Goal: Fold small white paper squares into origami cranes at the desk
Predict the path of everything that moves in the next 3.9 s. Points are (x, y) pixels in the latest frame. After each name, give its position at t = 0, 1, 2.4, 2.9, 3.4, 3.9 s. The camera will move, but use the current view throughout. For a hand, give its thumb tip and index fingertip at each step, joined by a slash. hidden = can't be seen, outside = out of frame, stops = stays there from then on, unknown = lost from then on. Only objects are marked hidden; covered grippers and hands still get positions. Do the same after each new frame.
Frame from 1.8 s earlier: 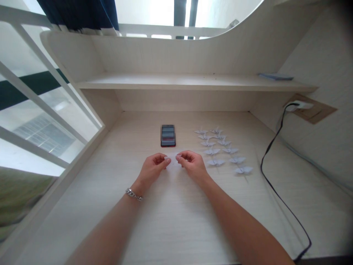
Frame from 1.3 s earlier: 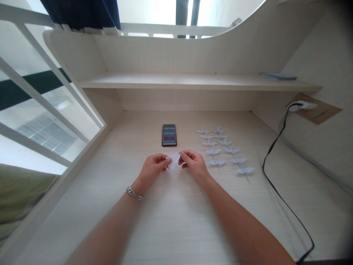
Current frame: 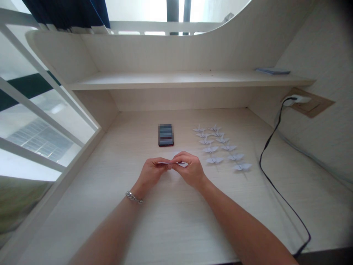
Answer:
small folded white paper: (173, 163) (169, 157) (171, 159) (174, 159) (174, 167) (174, 167)
left hand: (173, 166)/(173, 165) (171, 162)/(170, 164) (171, 164)/(171, 156) (167, 159)/(169, 151) (169, 164)/(171, 159) (169, 165)/(170, 162)
right hand: (170, 165)/(169, 163) (172, 161)/(172, 160) (174, 162)/(171, 161) (178, 159)/(173, 156) (176, 164)/(171, 160) (172, 164)/(172, 163)

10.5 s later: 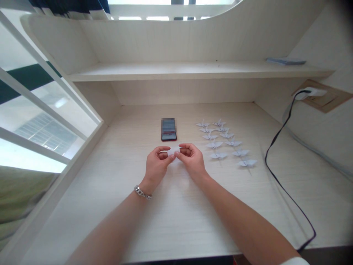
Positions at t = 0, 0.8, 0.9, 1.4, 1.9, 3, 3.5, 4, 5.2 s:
small folded white paper: (173, 151) (177, 155) (177, 154) (175, 157) (177, 155) (176, 158) (172, 150) stops
left hand: (176, 156)/(170, 150) (175, 156)/(172, 158) (175, 156)/(173, 157) (173, 153)/(171, 156) (178, 160)/(175, 157) (178, 161)/(173, 166) (173, 152)/(174, 155) stops
right hand: (177, 153)/(180, 147) (179, 150)/(184, 147) (179, 151)/(185, 147) (177, 152)/(183, 148) (180, 151)/(185, 148) (179, 153)/(180, 149) (171, 158)/(175, 159) (171, 159)/(172, 160) (177, 152)/(177, 154)

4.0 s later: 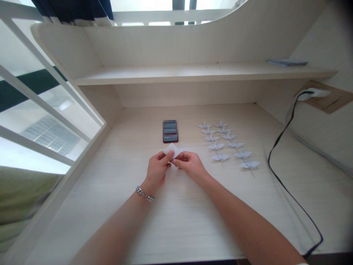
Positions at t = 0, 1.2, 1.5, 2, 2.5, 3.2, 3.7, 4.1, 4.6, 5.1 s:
small folded white paper: (172, 151) (172, 150) (172, 150) (173, 151) (175, 154) (176, 154) (176, 157) (176, 160) (175, 160) (180, 160)
right hand: (173, 161)/(174, 162) (179, 154)/(179, 156) (180, 153)/(178, 155) (178, 153)/(178, 153) (177, 155)/(178, 153) (180, 152)/(180, 152) (178, 160)/(175, 161) (181, 157)/(180, 158) (180, 154)/(179, 157) (179, 158)/(178, 158)

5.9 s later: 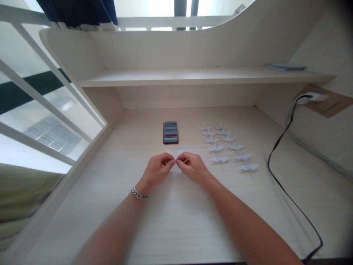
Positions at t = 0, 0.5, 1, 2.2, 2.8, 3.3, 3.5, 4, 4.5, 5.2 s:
small folded white paper: (176, 166) (174, 155) (175, 151) (176, 156) (174, 158) (174, 158) (173, 158) (173, 156) (175, 157) (177, 157)
left hand: (175, 161)/(175, 163) (172, 156)/(172, 155) (173, 158)/(172, 153) (175, 157)/(173, 157) (174, 157)/(173, 157) (173, 156)/(173, 155) (173, 155)/(173, 154) (174, 157)/(173, 154) (173, 157)/(171, 154) (174, 160)/(179, 160)
right hand: (179, 162)/(178, 164) (179, 156)/(178, 154) (180, 156)/(180, 150) (178, 156)/(181, 150) (176, 158)/(177, 155) (179, 159)/(174, 158) (178, 161)/(171, 158) (178, 158)/(175, 154) (176, 156)/(177, 157) (179, 154)/(178, 154)

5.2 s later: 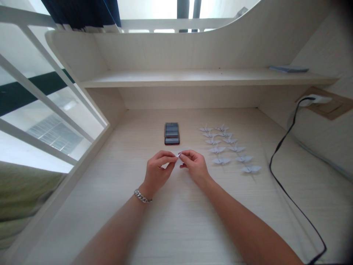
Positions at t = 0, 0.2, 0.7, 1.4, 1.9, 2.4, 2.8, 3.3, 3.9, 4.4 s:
left hand: (176, 161)/(180, 161) (175, 162)/(181, 161) (176, 160)/(176, 157) (175, 158)/(172, 156) (175, 159)/(173, 157) (176, 161)/(176, 159) (175, 159)/(175, 154) stops

